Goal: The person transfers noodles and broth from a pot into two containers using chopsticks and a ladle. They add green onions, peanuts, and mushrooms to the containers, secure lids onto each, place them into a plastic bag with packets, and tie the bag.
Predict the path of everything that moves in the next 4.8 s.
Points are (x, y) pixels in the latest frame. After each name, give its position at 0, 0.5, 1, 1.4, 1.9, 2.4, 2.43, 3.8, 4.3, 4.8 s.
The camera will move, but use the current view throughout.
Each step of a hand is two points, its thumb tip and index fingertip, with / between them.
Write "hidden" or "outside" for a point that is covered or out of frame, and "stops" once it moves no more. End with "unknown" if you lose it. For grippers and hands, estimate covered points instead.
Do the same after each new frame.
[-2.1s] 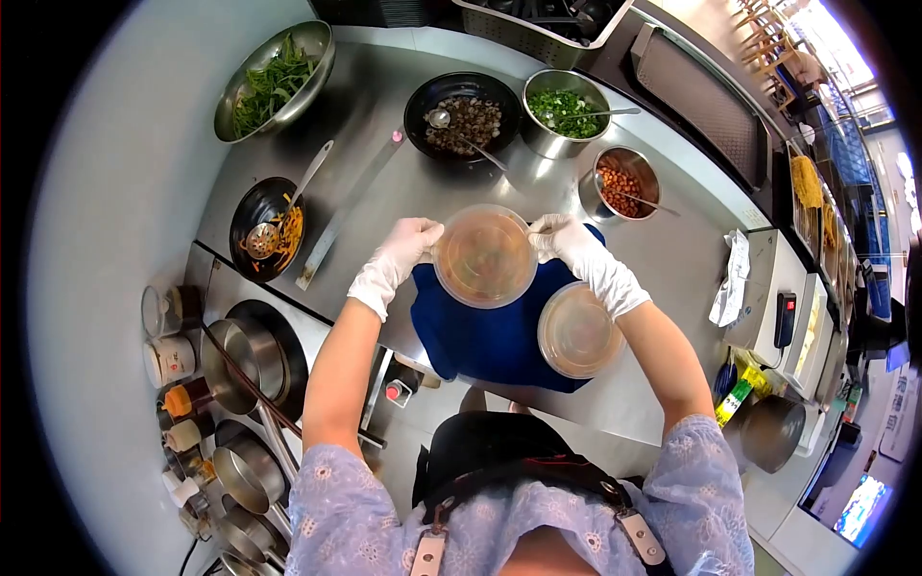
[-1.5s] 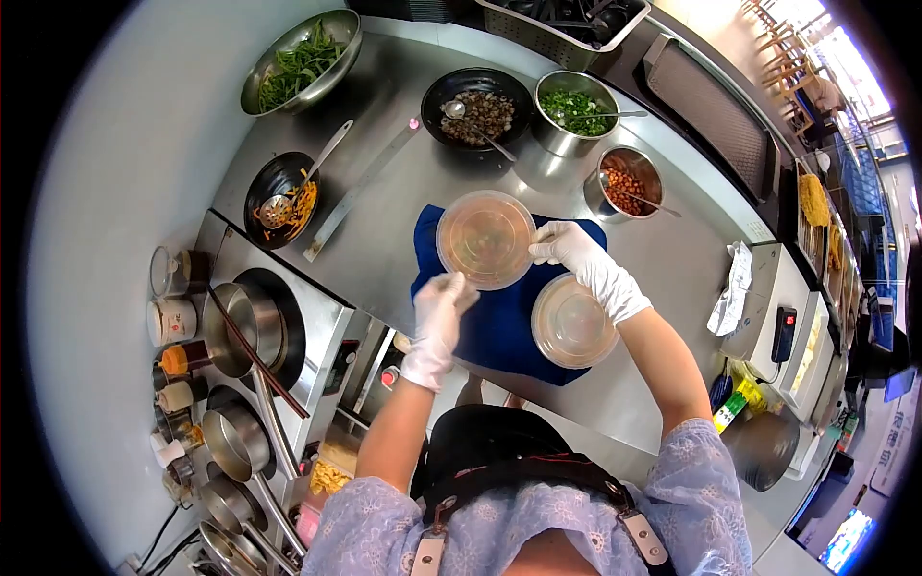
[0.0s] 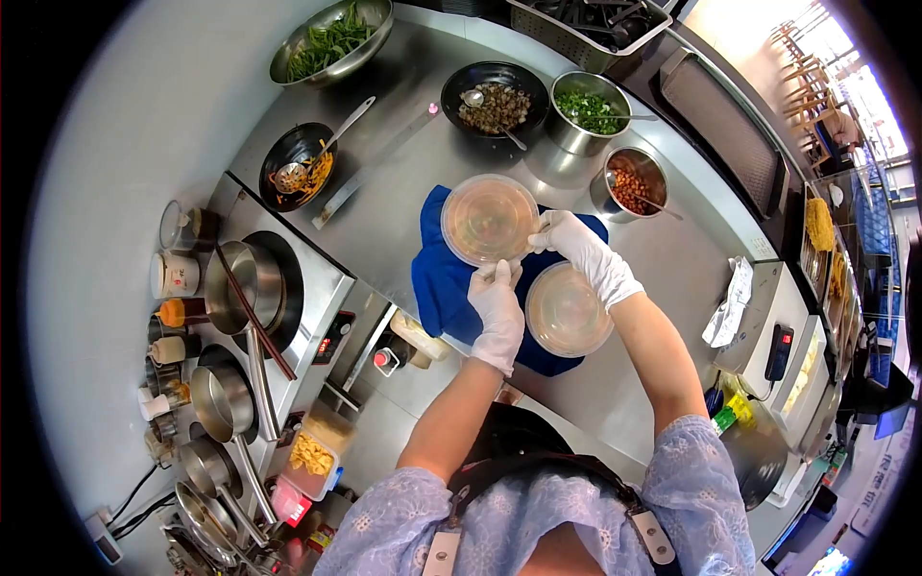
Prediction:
left hand: (501, 261)/(501, 260) (503, 263)/(500, 264) (505, 265)/(501, 269) (483, 264)/(482, 265) (454, 248)/(458, 249) (445, 209)/(446, 212) (447, 207)/(443, 205) unknown
right hand: (530, 240)/(532, 241) (530, 236)/(529, 237) (513, 258)/(466, 186) (518, 258)/(455, 194) (515, 260)/(444, 205) (494, 246)/(459, 177) (497, 227)/(478, 170) (531, 246)/(526, 244) (535, 240)/(485, 178) (536, 241)/(460, 210)

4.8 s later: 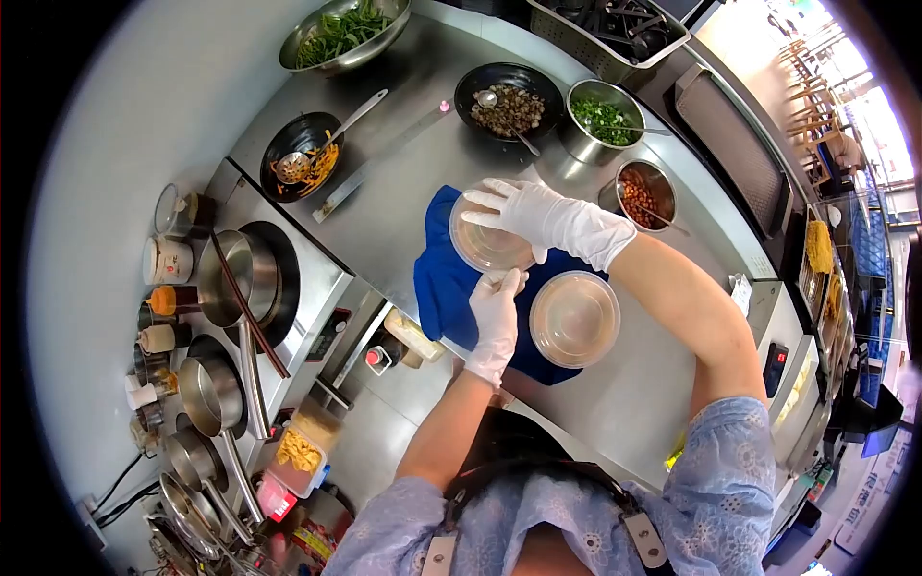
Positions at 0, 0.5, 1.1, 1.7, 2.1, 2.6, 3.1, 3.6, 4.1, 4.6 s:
white plastic bag with print: hidden hidden hidden hidden (656, 469) (664, 503) (653, 508) (649, 509) (614, 523) (626, 524)
left hand: (514, 272)/(515, 274) (458, 233)/(458, 240) (518, 236)/(546, 184) (528, 303)/(585, 251) (591, 479)/(600, 453) (641, 514)/(642, 507) (649, 499)/(645, 500) (656, 503)/(650, 504) (581, 520)/(579, 517) (666, 494)/(650, 468)
right hand: (545, 250)/(470, 213) (530, 191)/(533, 199) (577, 184)/(575, 190) (635, 496)/(638, 495) (649, 466)/(652, 468) (657, 514)/(652, 511) (651, 520)/(648, 521) (630, 521)/(628, 522) (610, 529)/(609, 523) (620, 548)/(639, 533)

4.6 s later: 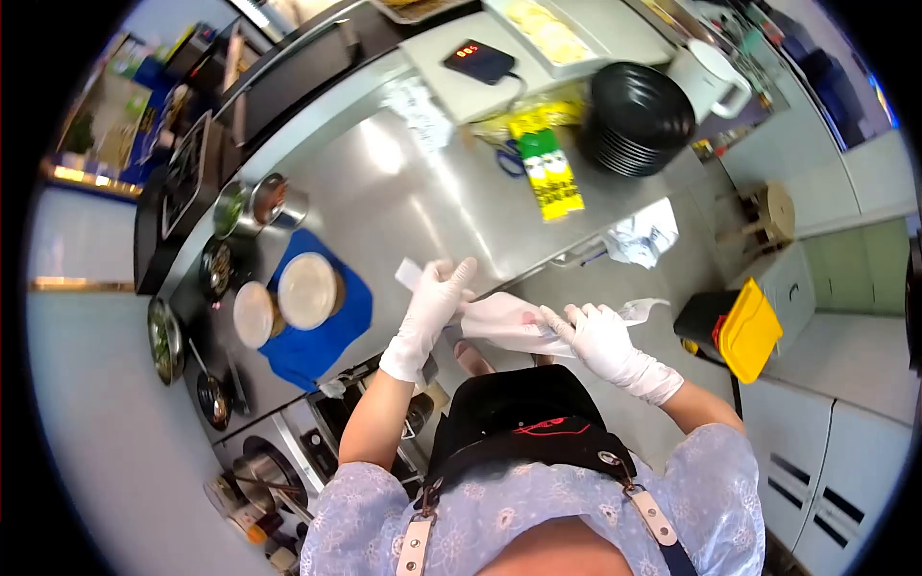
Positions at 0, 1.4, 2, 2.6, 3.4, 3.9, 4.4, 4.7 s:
white plastic bag with print: (511, 321) (358, 259) (394, 207) (407, 169) (405, 205) (414, 207) (411, 212) (412, 229)
left hand: (468, 262)/(454, 265) (343, 244)/(346, 253) (303, 243)/(298, 248) (357, 177)/(366, 172) (361, 200)/(363, 203) (372, 196)/(379, 193) (412, 220)/(408, 198) (391, 259)/(367, 211)
right hand: (572, 337)/(546, 308) (373, 249)/(375, 255) (445, 147)/(429, 148) (371, 160)/(363, 152) (429, 198)/(427, 170) (427, 176)/(433, 161) (425, 205)/(391, 171) (427, 221)/(395, 188)

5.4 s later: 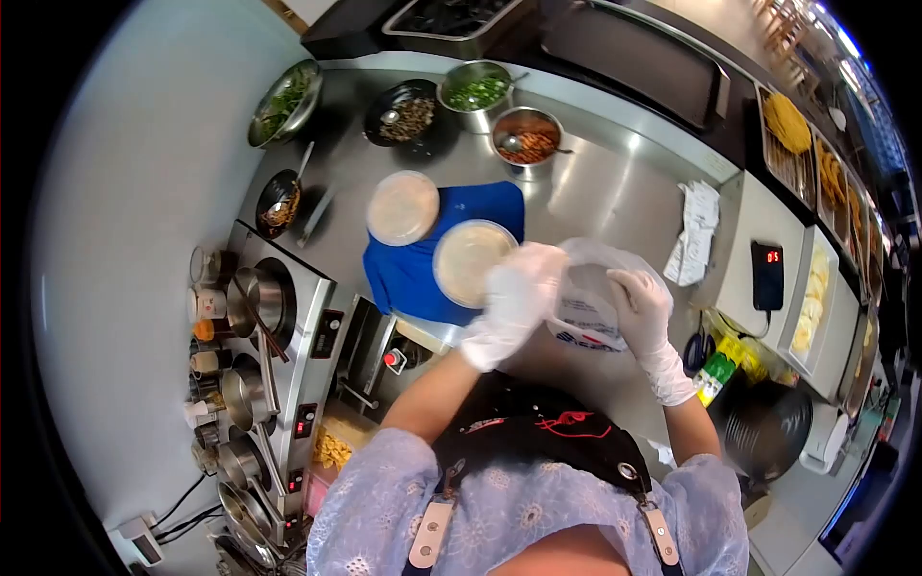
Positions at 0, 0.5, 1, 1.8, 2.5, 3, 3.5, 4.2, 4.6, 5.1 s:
round lidded plastic container of noodles: (403, 207) (401, 207) (397, 206) (400, 207) (578, 254) (605, 297) (605, 298) (614, 292) (614, 292) hidden
round lidded plastic container of noodles: (474, 264) (474, 264) (474, 264) (474, 264) (474, 264) (474, 264) (474, 264) (479, 263) (556, 282) (622, 304)
white plastic bag with print: (594, 295) (607, 320) stops
left hand: (558, 263)/(557, 259) (385, 236)/(391, 237) (406, 232)/(419, 237) (368, 215)/(374, 218) (527, 234)/(531, 239) (574, 281)/(568, 280) unknown
right hand: (613, 290)/(610, 278) (427, 199)/(432, 202) (431, 209)/(435, 211) (427, 185)/(431, 190) (633, 250)/(631, 259) (642, 300)/(642, 308) (610, 344)/(627, 268) (519, 271)/(514, 269) (611, 305)/(601, 301) (674, 319)/(663, 321)

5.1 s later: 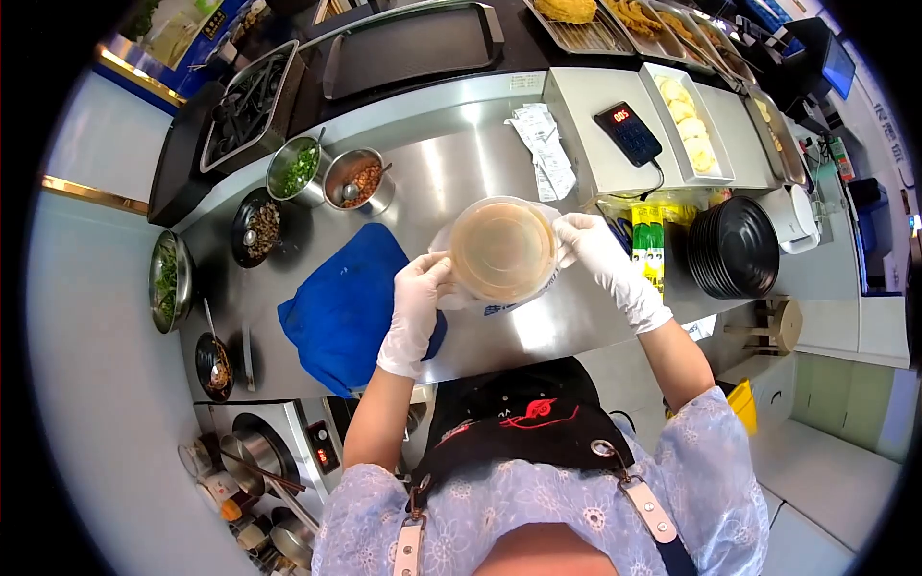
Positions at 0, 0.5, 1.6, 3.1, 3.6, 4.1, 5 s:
white plastic bag with print: (503, 281) (498, 259) (516, 252) (554, 245) (476, 274) (473, 282) (505, 270)
yellow and green utensil packets: (648, 248) (648, 248) (648, 248) (649, 248) (618, 216) (474, 263) (502, 265)
left hand: (451, 263)/(455, 258) (439, 264)/(440, 273) (423, 227)/(445, 220) (415, 202)/(446, 208) (382, 225)/(412, 215) (389, 259)/(408, 240) (456, 249)/(466, 233)
right hand: (556, 228)/(549, 236) (558, 222)/(557, 229) (609, 204)/(606, 194) (641, 261)/(659, 260) (552, 251)/(551, 209) (530, 287)/(542, 242) (506, 213)/(491, 192)

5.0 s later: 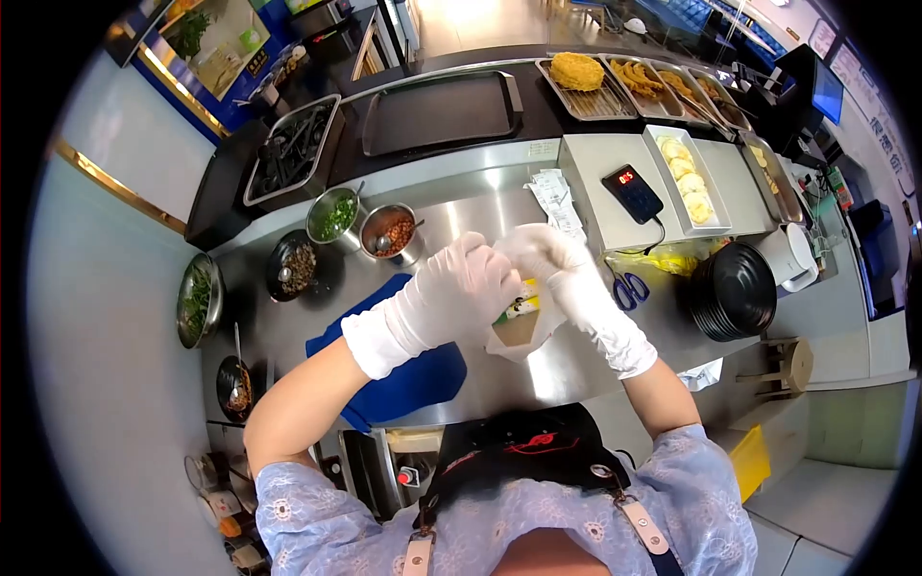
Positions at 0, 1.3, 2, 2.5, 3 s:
white plastic bag with print: (521, 305) (520, 276) (516, 282) (508, 267) (510, 273)
left hand: (482, 289)/(491, 276) (539, 264)/(538, 276) (463, 276)/(457, 271) (515, 304)/(517, 263) (516, 292)/(504, 248)
right hand: (523, 262)/(511, 244) (532, 270)/(537, 259) (582, 277)/(588, 276) (531, 245)/(525, 233) (544, 287)/(541, 262)

